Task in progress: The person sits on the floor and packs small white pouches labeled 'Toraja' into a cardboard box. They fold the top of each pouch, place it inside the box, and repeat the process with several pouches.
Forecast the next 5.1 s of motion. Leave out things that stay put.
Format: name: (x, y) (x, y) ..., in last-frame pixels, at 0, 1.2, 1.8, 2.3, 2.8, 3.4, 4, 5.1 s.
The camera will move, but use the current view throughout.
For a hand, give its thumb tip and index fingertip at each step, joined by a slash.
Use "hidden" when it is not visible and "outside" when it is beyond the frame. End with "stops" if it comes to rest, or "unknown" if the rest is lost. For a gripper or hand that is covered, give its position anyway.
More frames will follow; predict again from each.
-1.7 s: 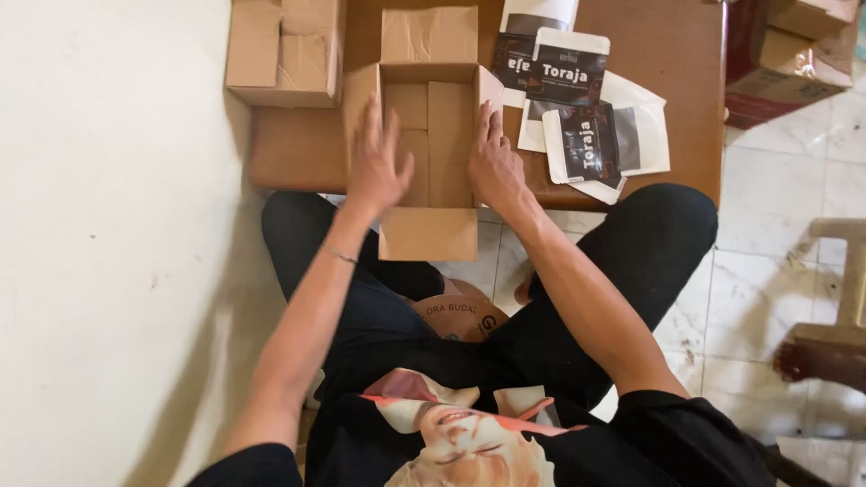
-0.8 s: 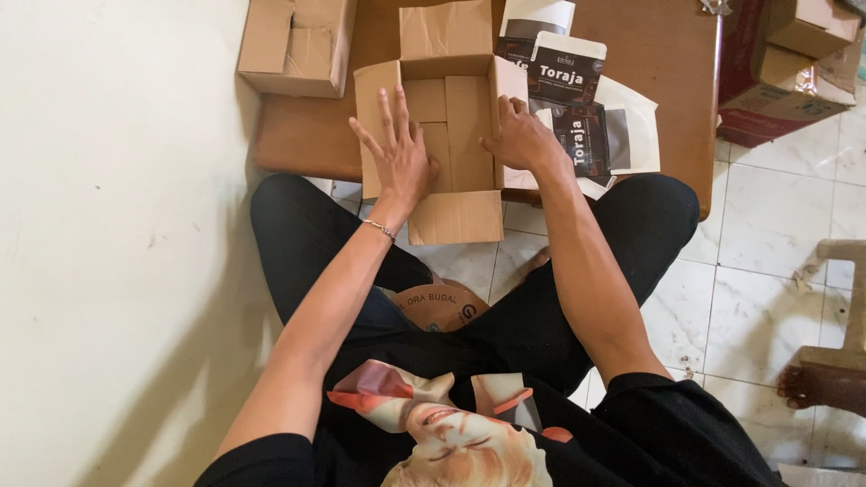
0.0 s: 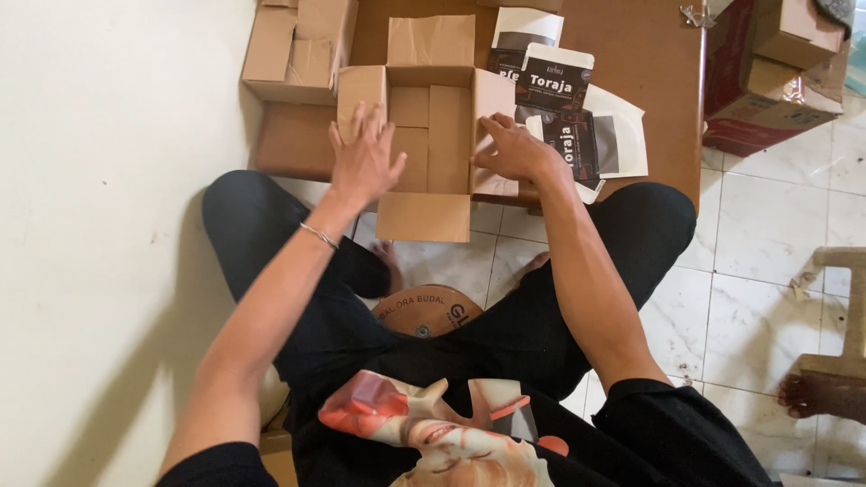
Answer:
open cardboard box: (428, 133) (427, 113) (418, 106) (417, 107) (411, 108) (413, 109) (413, 97) (412, 96)
white Toraja pouch: (602, 133) (602, 133) (602, 133) (602, 133) (602, 133) (602, 133) (602, 133) (584, 124)
white Toraja pouch: (585, 146) (585, 146) (585, 146) (585, 146) (585, 146) (584, 138) (578, 137) (550, 104)
left hand: (401, 157)/(389, 128) (394, 127)/(394, 93) (373, 124)/(400, 101) (377, 133)/(397, 99) (418, 130)/(420, 109) (429, 162)/(431, 141) (441, 164)/(445, 158) (440, 163)/(439, 158)
right hand: (478, 162)/(487, 121) (476, 140)/(483, 102) (474, 139)/(489, 103) (471, 138)/(492, 108) (490, 132)/(507, 101) (549, 126)/(574, 107) (574, 158)/(601, 143) (599, 106)/(615, 114)

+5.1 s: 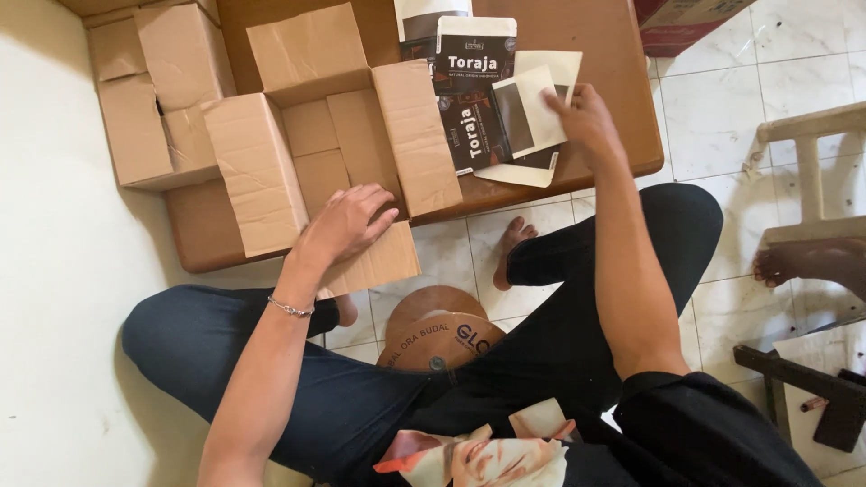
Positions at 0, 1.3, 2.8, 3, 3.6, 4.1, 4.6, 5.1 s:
white Toraja pouch: (534, 115) (590, 71) (609, 18) (608, 27) (598, 4) (636, 24) (578, 26) (528, 39)
left hand: (392, 212)/(389, 202) (460, 180)/(460, 141) (544, 92)/(515, 8) (542, 77)/(518, 1) (508, 52)/(518, 26) (541, 59)/(547, 48) (554, 93)/(532, 76) (460, 89)/(462, 80)
right hand: (546, 95)/(565, 94) (625, 51)/(619, 53) (609, 80)/(569, 61) (580, 77)/(560, 71) (598, 59)/(577, 27) (542, 100)/(561, 56) (512, 128)/(551, 43) (533, 87)/(518, 75)

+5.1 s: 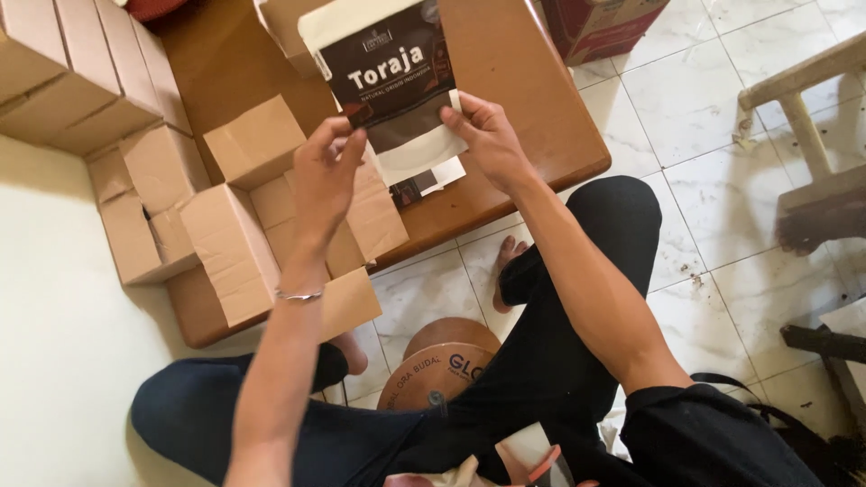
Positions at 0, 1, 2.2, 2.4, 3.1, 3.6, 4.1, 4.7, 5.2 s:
white Toraja pouch: (391, 84) (351, 176) (345, 210) (354, 208) (354, 213) stops
left hand: (368, 134)/(370, 126) (329, 193)/(339, 191) (288, 188)/(300, 182) (304, 206)/(310, 183) (288, 189)/(308, 190) (290, 193)/(307, 200) (291, 191)/(311, 189) (293, 193)/(309, 200) (294, 193)/(314, 196)
right hand: (442, 115)/(430, 107) (375, 147)/(371, 153) (361, 145)/(357, 159) (359, 146)/(359, 156) (352, 156)/(353, 158) (364, 150)/(362, 167) (353, 156)/(351, 164) (344, 160)/(354, 170) (339, 172)/(347, 163)

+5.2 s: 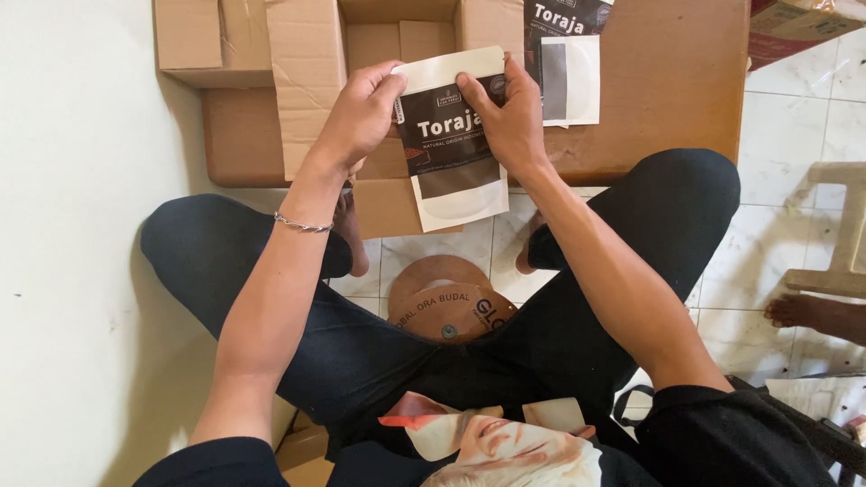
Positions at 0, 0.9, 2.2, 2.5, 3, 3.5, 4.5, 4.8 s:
white Toraja pouch: (452, 138) (450, 141) (461, 139) (459, 139) (463, 139) (463, 139) (469, 143) (473, 147)
left hand: (402, 78)/(421, 92) (406, 79)/(421, 92) (428, 101)/(438, 86) (426, 100)/(436, 80) (427, 106)/(443, 81) (428, 102)/(444, 81) (438, 113)/(455, 80) (436, 118)/(454, 82)
right hand: (461, 78)/(470, 72) (489, 64)/(479, 92) (455, 84)/(480, 58) (488, 72)/(480, 68) (486, 82)/(490, 46) (472, 83)/(498, 25) (443, 97)/(506, 11) (460, 99)/(460, 37)

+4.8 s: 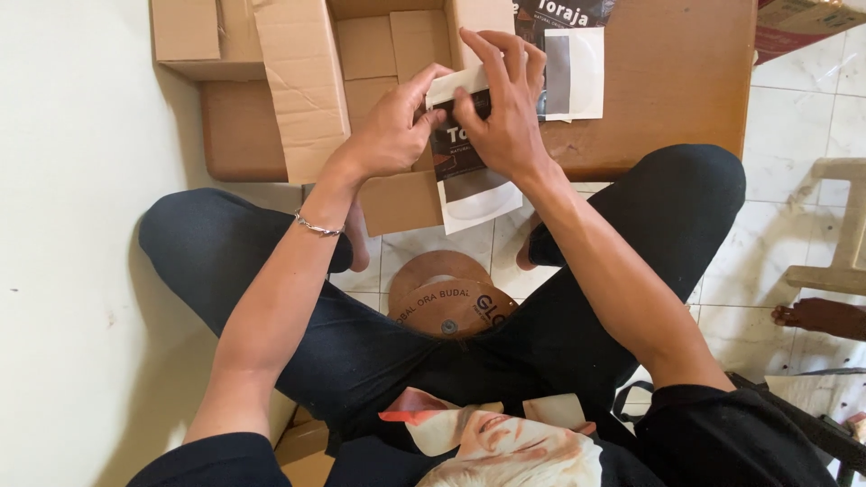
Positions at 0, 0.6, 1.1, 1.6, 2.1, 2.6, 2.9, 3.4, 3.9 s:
white Toraja pouch: (475, 146) (477, 148) (478, 148) (468, 141) (431, 111) (433, 128) (434, 129) (436, 134) (447, 153)
left hand: (438, 116)/(456, 80) (440, 130)/(457, 78) (430, 134)/(456, 81) (424, 121)/(453, 67) (381, 55)/(394, 39) (386, 64)/(378, 88) (387, 68)/(384, 89) (399, 78)/(401, 77) (410, 99)/(405, 105)
right hand: (461, 98)/(462, 36) (458, 103)/(458, 46) (460, 103)/(456, 52) (448, 98)/(461, 42) (471, 100)/(473, 57) (469, 105)/(473, 76) (469, 105)/(474, 66) (471, 110)/(476, 66) (475, 130)/(488, 75)

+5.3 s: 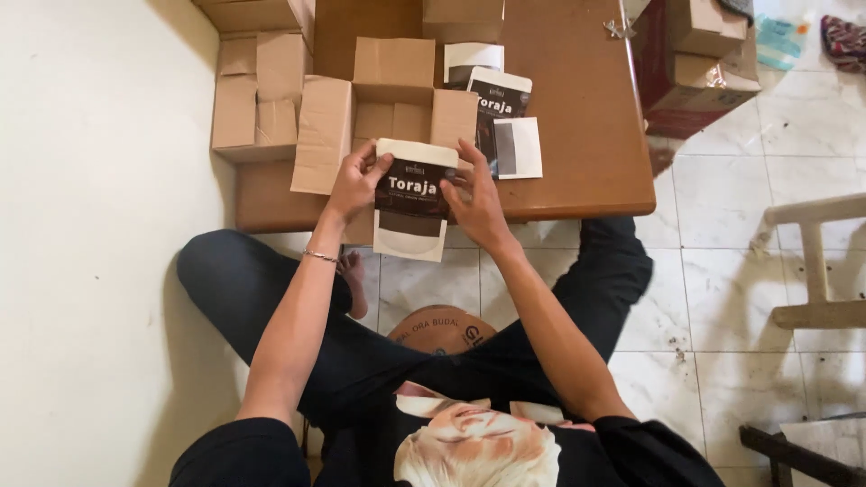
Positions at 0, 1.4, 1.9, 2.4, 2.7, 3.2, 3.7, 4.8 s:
left hand: (395, 157)/(398, 150) (379, 161)/(371, 145) (379, 162)/(368, 146) (380, 160)/(376, 147) (377, 160)/(378, 148) (360, 155)/(370, 142) (370, 155)/(372, 137) (377, 153)/(373, 149)
right hand: (444, 186)/(463, 140) (419, 173)/(435, 136) (421, 177)/(435, 138) (419, 175)/(431, 133) (414, 171)/(426, 125) (410, 156)/(425, 130) (412, 158)/(436, 136) (417, 152)/(430, 152)

